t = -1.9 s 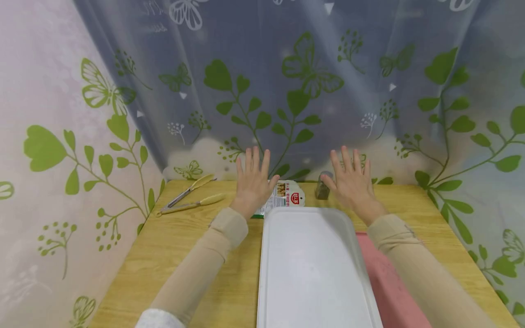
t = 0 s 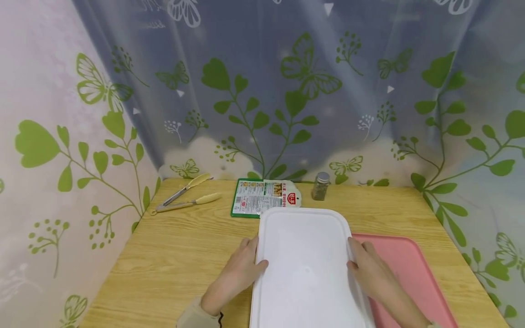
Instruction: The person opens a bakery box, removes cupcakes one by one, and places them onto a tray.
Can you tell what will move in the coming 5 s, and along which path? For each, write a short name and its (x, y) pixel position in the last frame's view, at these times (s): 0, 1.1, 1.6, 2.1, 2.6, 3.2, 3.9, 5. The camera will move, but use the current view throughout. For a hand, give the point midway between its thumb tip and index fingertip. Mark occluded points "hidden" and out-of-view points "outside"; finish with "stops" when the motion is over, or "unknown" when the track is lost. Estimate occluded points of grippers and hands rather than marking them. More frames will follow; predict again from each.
white plastic box lid: (308, 271) (263, 252) (226, 252) (199, 254) (185, 266) (193, 275) (197, 276) (199, 274)
left hand: (263, 243) (221, 228) (192, 235) (171, 238) (159, 246) (169, 258) (174, 263) (255, 250)
right hand: (343, 245) (301, 229) (263, 232) (237, 240) (218, 251) (217, 264) (216, 272) (307, 219)

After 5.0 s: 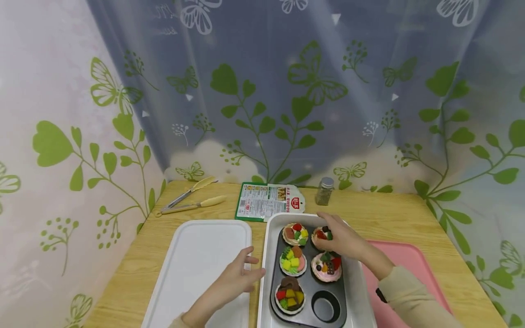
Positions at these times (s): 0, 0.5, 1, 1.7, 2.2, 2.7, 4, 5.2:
cream cupcake with berries and green leaf: (322, 237) (322, 237) (320, 237) (320, 236) (321, 236) (322, 225) (381, 224) (375, 243)
left hand: (261, 253) (270, 244) (271, 241) stops
right hand: (312, 222) (315, 230) (310, 235) (313, 236) (313, 237) (313, 220) (371, 216) (364, 228)

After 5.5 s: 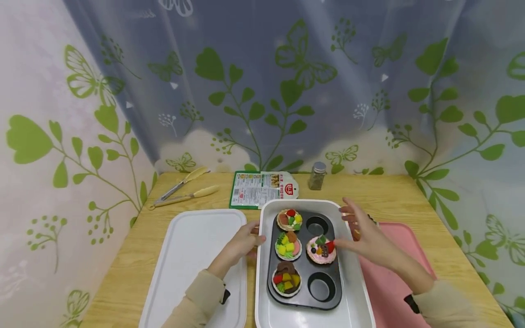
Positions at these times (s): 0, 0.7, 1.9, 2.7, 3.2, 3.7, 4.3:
pink frosted cupcake with strawberry: (322, 250) (319, 249) (351, 216) (401, 219) (399, 225) stops
right hand: (335, 214) (311, 245) (342, 215) (389, 214) (387, 221) (385, 223) (390, 204)

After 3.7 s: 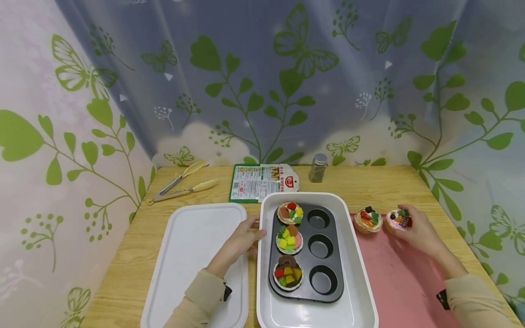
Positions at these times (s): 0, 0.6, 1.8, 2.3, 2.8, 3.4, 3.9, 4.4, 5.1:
cream cupcake with red, green and yellow fruit: (290, 213) (290, 213) (290, 213) (290, 213) (288, 211) (311, 190) (346, 178) (376, 211) (379, 249)
right hand: (387, 216) (393, 197) (287, 209) (285, 214) (284, 212) (302, 191) (335, 180) (362, 209) (364, 244)

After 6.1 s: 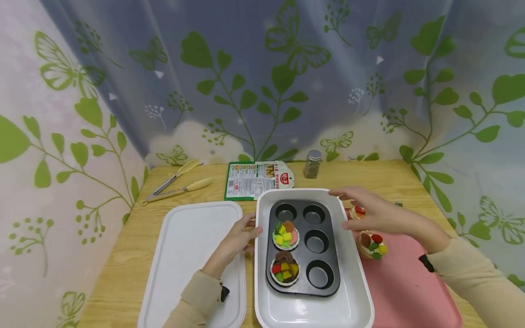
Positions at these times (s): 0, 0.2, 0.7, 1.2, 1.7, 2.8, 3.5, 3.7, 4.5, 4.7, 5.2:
cupcake with yellow cubes and pink slice: (285, 235) (285, 235) (284, 236) (284, 238) (283, 238) (364, 195) (408, 234) (406, 241) (405, 245) stops
right hand: (331, 207) (305, 211) (277, 228) (280, 237) (279, 237) (350, 194) (394, 230) (393, 236) (394, 218) (393, 195) (309, 189)

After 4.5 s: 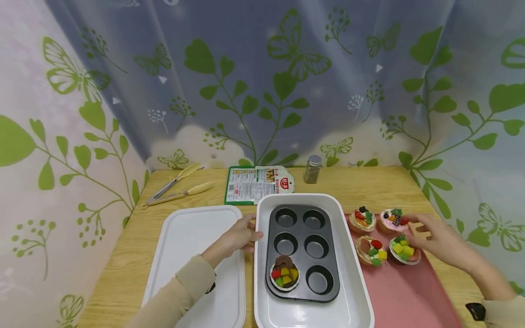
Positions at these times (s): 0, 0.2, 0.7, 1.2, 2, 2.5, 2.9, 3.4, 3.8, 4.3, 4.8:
chocolate cupcake with fruit cubes: (285, 274) (285, 274) (285, 274) (285, 274) (283, 276) (284, 279) (286, 280) (294, 251) (336, 235) (376, 252) (388, 279)
right hand: (394, 223) (392, 200) (309, 193) (277, 247) (276, 275) (278, 277) (280, 279) (285, 253) (321, 236) (356, 251) (371, 277)

